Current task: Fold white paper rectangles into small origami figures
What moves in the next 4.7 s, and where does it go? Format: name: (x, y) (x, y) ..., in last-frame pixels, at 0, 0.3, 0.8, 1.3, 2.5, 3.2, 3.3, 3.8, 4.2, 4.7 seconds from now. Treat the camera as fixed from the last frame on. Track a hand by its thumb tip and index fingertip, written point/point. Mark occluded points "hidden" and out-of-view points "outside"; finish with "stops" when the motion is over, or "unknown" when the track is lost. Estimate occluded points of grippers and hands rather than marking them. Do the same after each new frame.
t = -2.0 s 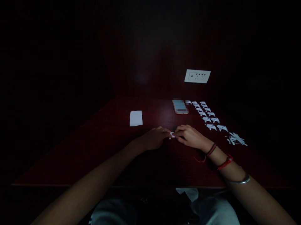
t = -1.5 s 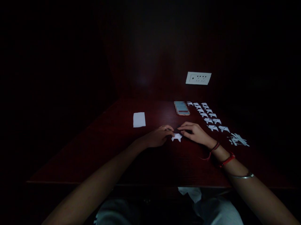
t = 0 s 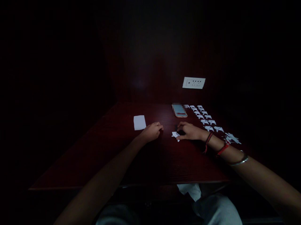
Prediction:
small white origami figure: (176, 136) (176, 134) (187, 124) (191, 107) (189, 109) stops
white paper rectangle: (140, 122) (140, 122) (140, 122) (140, 122) (144, 124) (141, 124) (143, 124) (170, 126) (177, 134) (183, 136)
left hand: (159, 131)/(164, 130) (159, 131)/(165, 130) (168, 128)/(173, 127) (170, 112)/(173, 110) (146, 118)/(148, 116) (137, 125)/(140, 122) (139, 125)/(142, 123) (163, 124)/(165, 121) (171, 127)/(175, 124) (174, 138)/(177, 134)
right hand: (179, 139)/(177, 132) (178, 138)/(177, 133) (189, 127)/(187, 123) (193, 109)/(191, 107) unknown

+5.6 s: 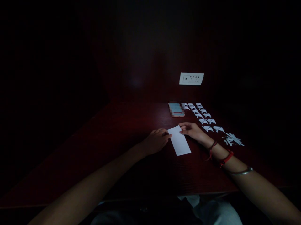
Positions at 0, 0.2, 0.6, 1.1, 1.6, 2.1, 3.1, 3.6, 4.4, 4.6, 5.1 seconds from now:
right hand: (180, 132)/(178, 126) (181, 132)/(177, 127) (180, 137)/(174, 136) stops

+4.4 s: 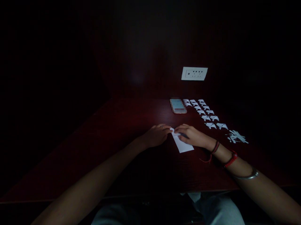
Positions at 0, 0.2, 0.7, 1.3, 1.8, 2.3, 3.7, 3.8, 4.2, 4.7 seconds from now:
left hand: (167, 136)/(173, 132) (167, 135)/(173, 132) (167, 136)/(173, 130) (167, 135)/(174, 130) (167, 135)/(174, 130) (167, 135)/(173, 130) (170, 135)/(170, 134) (170, 133)/(170, 132) (171, 132)/(173, 133) (167, 129)/(168, 130)
right hand: (180, 136)/(174, 134) (180, 136)/(174, 134) (180, 136)/(174, 135) (180, 136)/(174, 134) (181, 137)/(175, 135) (186, 137)/(188, 140) (180, 134)/(179, 136) (181, 133)/(179, 135) (178, 133)/(177, 134) (184, 128)/(182, 126)

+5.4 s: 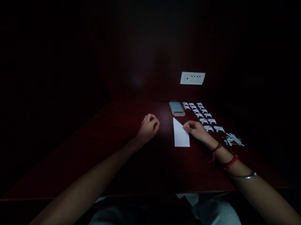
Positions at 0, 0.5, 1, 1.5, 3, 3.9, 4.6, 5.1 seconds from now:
white paper rectangle: (181, 135) (179, 140) (175, 142) stops
left hand: (158, 124)/(159, 124) (172, 143)/(177, 138) (169, 140)/(176, 139) (169, 139)/(175, 138) (171, 141)/(177, 138) (169, 140)/(176, 138) (171, 142)/(176, 139) (168, 142)/(177, 137)
right hand: (185, 127)/(185, 129) (182, 134)/(179, 128) (181, 133)/(178, 132) (183, 136)/(177, 137) (184, 137)/(177, 140) (180, 138)/(174, 136) (185, 138)/(180, 139) (181, 137)/(175, 137)

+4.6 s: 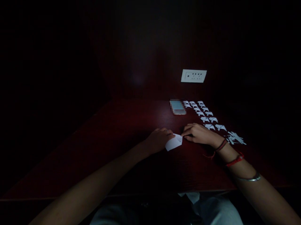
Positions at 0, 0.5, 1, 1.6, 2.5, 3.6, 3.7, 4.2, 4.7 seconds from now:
white paper rectangle: (174, 142) (175, 142) (175, 143) (173, 142) (172, 141) (174, 141) (174, 141) (175, 137) (178, 134)
left hand: (172, 141)/(177, 138) (169, 141)/(178, 137) (172, 139)/(175, 133) (172, 132)/(172, 134) (169, 131)/(170, 133) (172, 133)/(173, 130) (173, 133)/(173, 131) (170, 129)/(170, 130) (170, 128)/(170, 129)
right hand: (186, 138)/(181, 139) (182, 137)/(176, 136) (180, 135)/(178, 135) (178, 132)/(177, 133) (192, 126)/(192, 127) (180, 132)/(179, 125) (180, 132)/(179, 126) (178, 133)/(176, 123) (180, 126)/(178, 128)

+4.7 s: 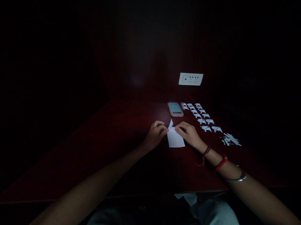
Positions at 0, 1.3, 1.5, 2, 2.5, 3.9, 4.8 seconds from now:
white paper rectangle: (175, 136) (169, 144) (169, 144) (177, 143) (177, 142) (172, 141) (173, 140)
left hand: (168, 130)/(167, 131) (167, 138)/(169, 140) (167, 137)/(166, 142) (169, 139)/(171, 138) (170, 137)/(169, 125) (168, 138)/(169, 135) (169, 134)/(172, 132)
right hand: (177, 128)/(175, 131) (175, 136)/(177, 141) (175, 136)/(177, 142) (178, 134)/(175, 134) (178, 132)/(175, 130) (176, 135)/(173, 133) (174, 131)/(173, 132)

